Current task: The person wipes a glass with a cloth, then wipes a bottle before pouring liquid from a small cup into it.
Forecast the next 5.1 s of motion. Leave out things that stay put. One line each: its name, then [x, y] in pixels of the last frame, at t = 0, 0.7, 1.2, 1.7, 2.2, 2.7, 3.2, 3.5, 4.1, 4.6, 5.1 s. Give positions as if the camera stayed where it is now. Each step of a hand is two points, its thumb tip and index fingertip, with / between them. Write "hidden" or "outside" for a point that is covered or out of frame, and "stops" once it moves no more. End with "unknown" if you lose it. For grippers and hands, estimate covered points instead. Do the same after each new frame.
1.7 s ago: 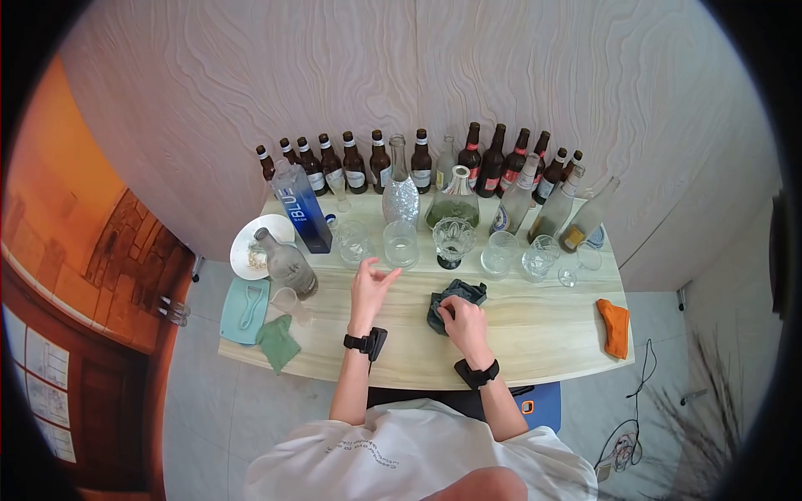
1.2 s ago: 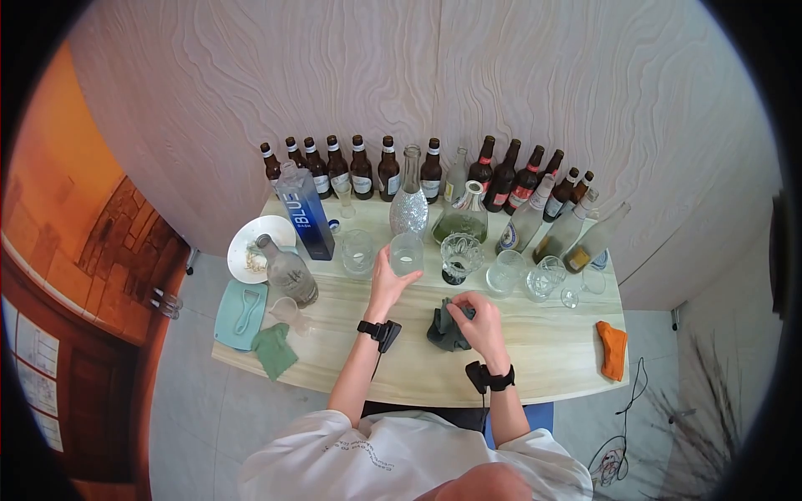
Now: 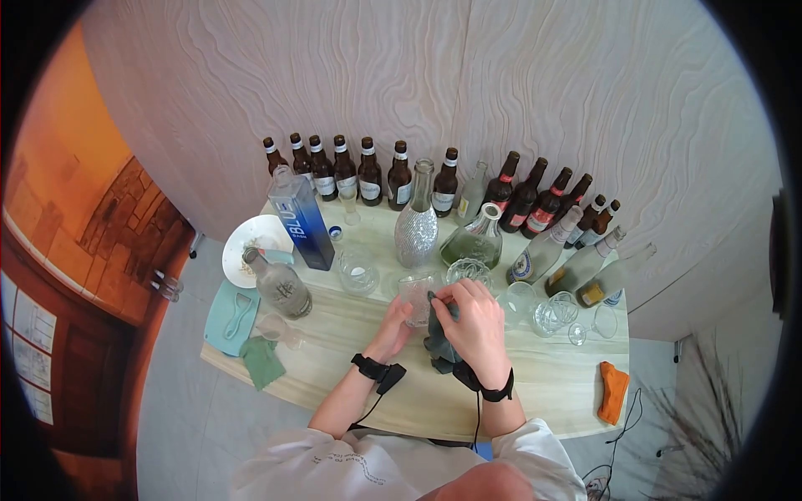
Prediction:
clear textured glass tumbler: [417, 301] [406, 294] [408, 292] [406, 297] [406, 296] [401, 287] [408, 287] [406, 291] [407, 282] [407, 296] [398, 294]
left hand: [408, 304]/[422, 286] [397, 305]/[416, 284] [393, 300]/[411, 280] [388, 301]/[416, 285] [382, 291]/[414, 281] [392, 299]/[410, 284] [392, 294]/[418, 284] [400, 307]/[417, 285] [392, 294]/[416, 283] [389, 301]/[417, 284] [373, 298]/[407, 280]
right hand: [440, 302]/[445, 300] [425, 301]/[429, 298] [426, 305]/[430, 301] [431, 293]/[435, 289] [431, 289]/[436, 285] [417, 300]/[420, 296] [424, 298]/[429, 295] [426, 294]/[430, 290] [423, 297]/[428, 294] [431, 283]/[437, 279] [427, 289]/[430, 285]

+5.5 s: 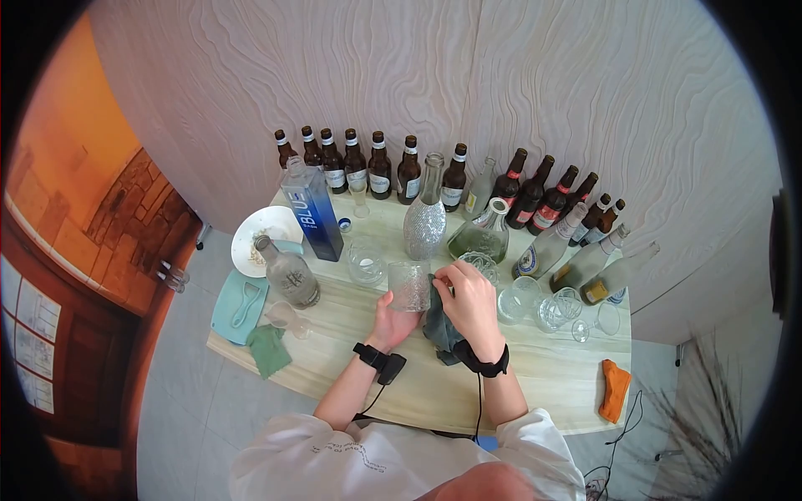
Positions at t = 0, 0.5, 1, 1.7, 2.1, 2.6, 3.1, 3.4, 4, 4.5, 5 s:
right hand: [438, 282]/[443, 277] [439, 285]/[443, 280] [439, 274]/[445, 270] [423, 293]/[426, 288] [441, 271]/[445, 268] [423, 291]/[427, 285] [435, 277]/[439, 274] [427, 287]/[431, 283] [441, 272]/[445, 267] [428, 288]/[431, 282] [433, 287]/[436, 281]

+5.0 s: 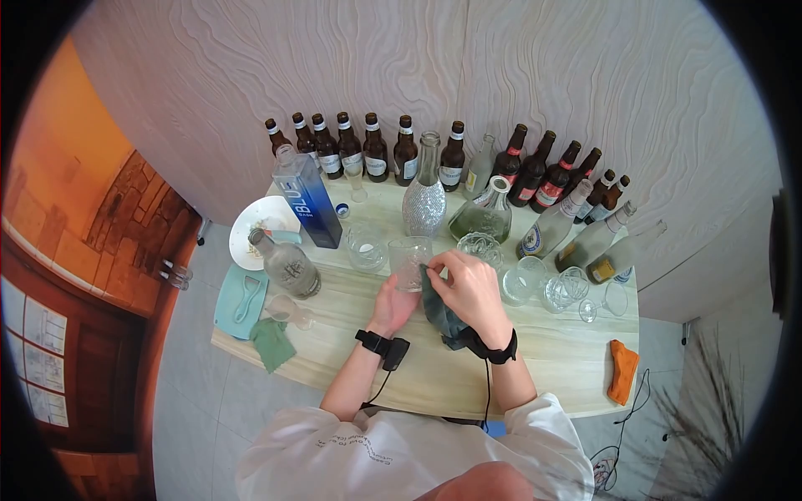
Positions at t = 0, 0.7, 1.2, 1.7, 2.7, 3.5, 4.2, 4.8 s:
left hand: [393, 275]/[415, 255] [396, 286]/[420, 257] [388, 271]/[416, 256] [397, 273]/[424, 255] [394, 277]/[417, 257] [376, 271]/[402, 248] [391, 282]/[400, 243] [390, 280]/[397, 241]
right hand: [434, 271]/[438, 266] [442, 258]/[447, 254] [423, 275]/[425, 269] [443, 255]/[447, 250] [427, 265]/[429, 257] [435, 267]/[436, 261] [433, 282]/[430, 277] [429, 286]/[426, 280]

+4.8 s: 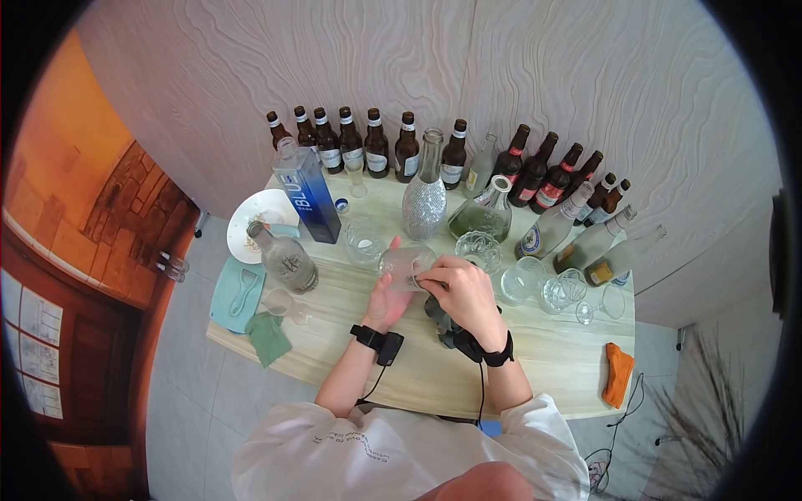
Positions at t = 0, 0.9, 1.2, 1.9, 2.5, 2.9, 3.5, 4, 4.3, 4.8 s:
dark grey-green cloth: [441, 317] [441, 314] [442, 319] [434, 301] [437, 305] [438, 303] [440, 311] [439, 319] stops
left hand: [388, 276]/[396, 238] [392, 279]/[400, 239] [388, 275]/[398, 238] [384, 275]/[403, 244] [391, 274]/[411, 254] [387, 275]/[411, 252] [403, 287]/[413, 245] [407, 288]/[408, 244] [408, 288]/[410, 244] [412, 292]/[413, 245]
right hand: [428, 283]/[425, 277] [435, 272]/[432, 267] [422, 281]/[420, 274] [427, 265]/[431, 257] [430, 260]/[436, 254] [435, 253]/[441, 244] [433, 266]/[434, 256] [428, 280]/[425, 268] stops

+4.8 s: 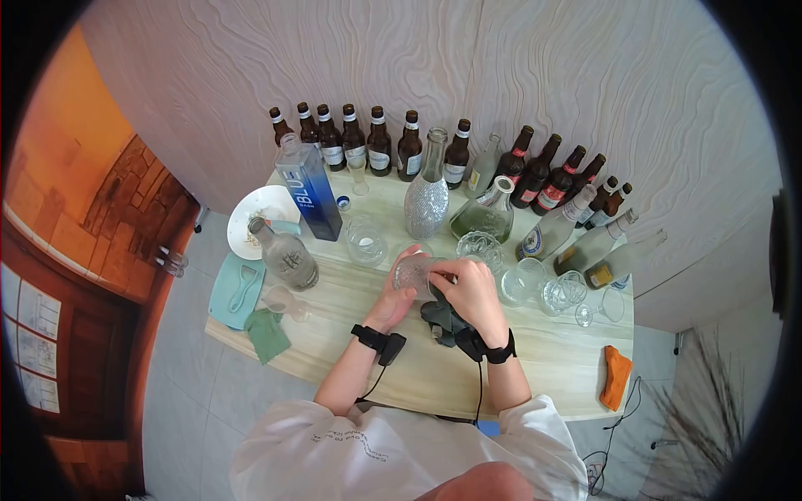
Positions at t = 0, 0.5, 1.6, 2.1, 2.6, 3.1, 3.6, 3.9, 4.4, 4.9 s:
clear textured glass tumbler: [416, 274] [417, 276] [418, 275] [412, 269] [410, 270] [414, 271] [415, 272] [412, 272] [416, 272] [401, 260]
dark grey-green cloth: [442, 318] [443, 317] [443, 317] [441, 314] [441, 309] [444, 307] [444, 313] [442, 308] [444, 311] [450, 303]
left hand: [413, 291]/[414, 244] [415, 291]/[416, 244] [412, 285]/[418, 245] [405, 282]/[408, 242] [405, 281]/[406, 241] [412, 283]/[413, 244] [409, 282]/[411, 241] [408, 282]/[409, 239] [411, 283]/[412, 240] [374, 269]/[400, 244]
right hand: [434, 277]/[431, 269] [437, 278]/[435, 270] [435, 281]/[432, 273] [434, 281]/[432, 272] [443, 269]/[442, 261] [442, 263]/[443, 252] [432, 277]/[430, 269] [440, 267]/[440, 258] [432, 273]/[430, 264] [452, 259]/[455, 247]

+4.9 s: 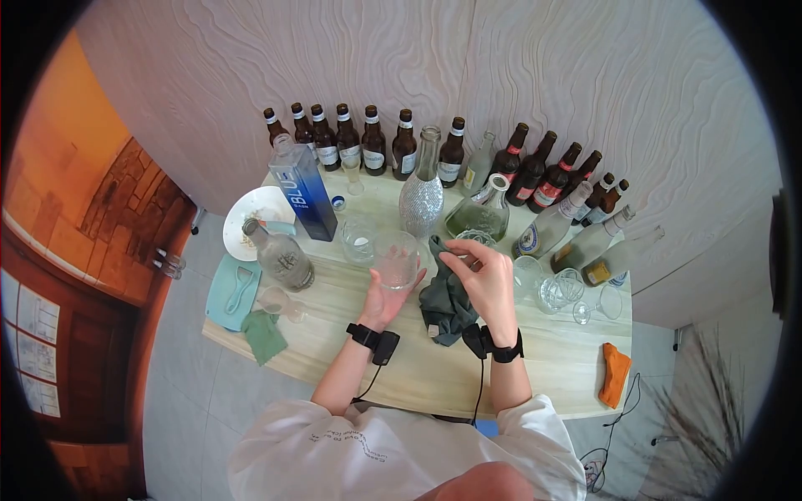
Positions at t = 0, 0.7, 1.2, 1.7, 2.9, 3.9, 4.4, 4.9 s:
clear textured glass tumbler: [396, 259] [408, 271] [383, 258] [407, 251] [414, 243] stops
dark grey-green cloth: [445, 302] [436, 307] [434, 325] [451, 318] [454, 318] [457, 318] [459, 318] [469, 328]
cut-glass footed goblet: [475, 242] [475, 242] [475, 242] [475, 242] [475, 242] [475, 242] [468, 252] [446, 277]
left hand: [369, 269]/[395, 244] [398, 277]/[419, 256] [368, 265]/[387, 240] [429, 269]/[398, 229] [430, 260]/[397, 228] [460, 305]/[437, 255] [483, 282]/[470, 236] [456, 315]/[448, 262]
right hand: [446, 258]/[450, 246] [426, 266]/[431, 256] [431, 308]/[435, 299] [472, 335]/[475, 331] [481, 334]/[483, 327] [484, 333]/[484, 328] [485, 335]/[484, 329] [518, 338]/[520, 333]

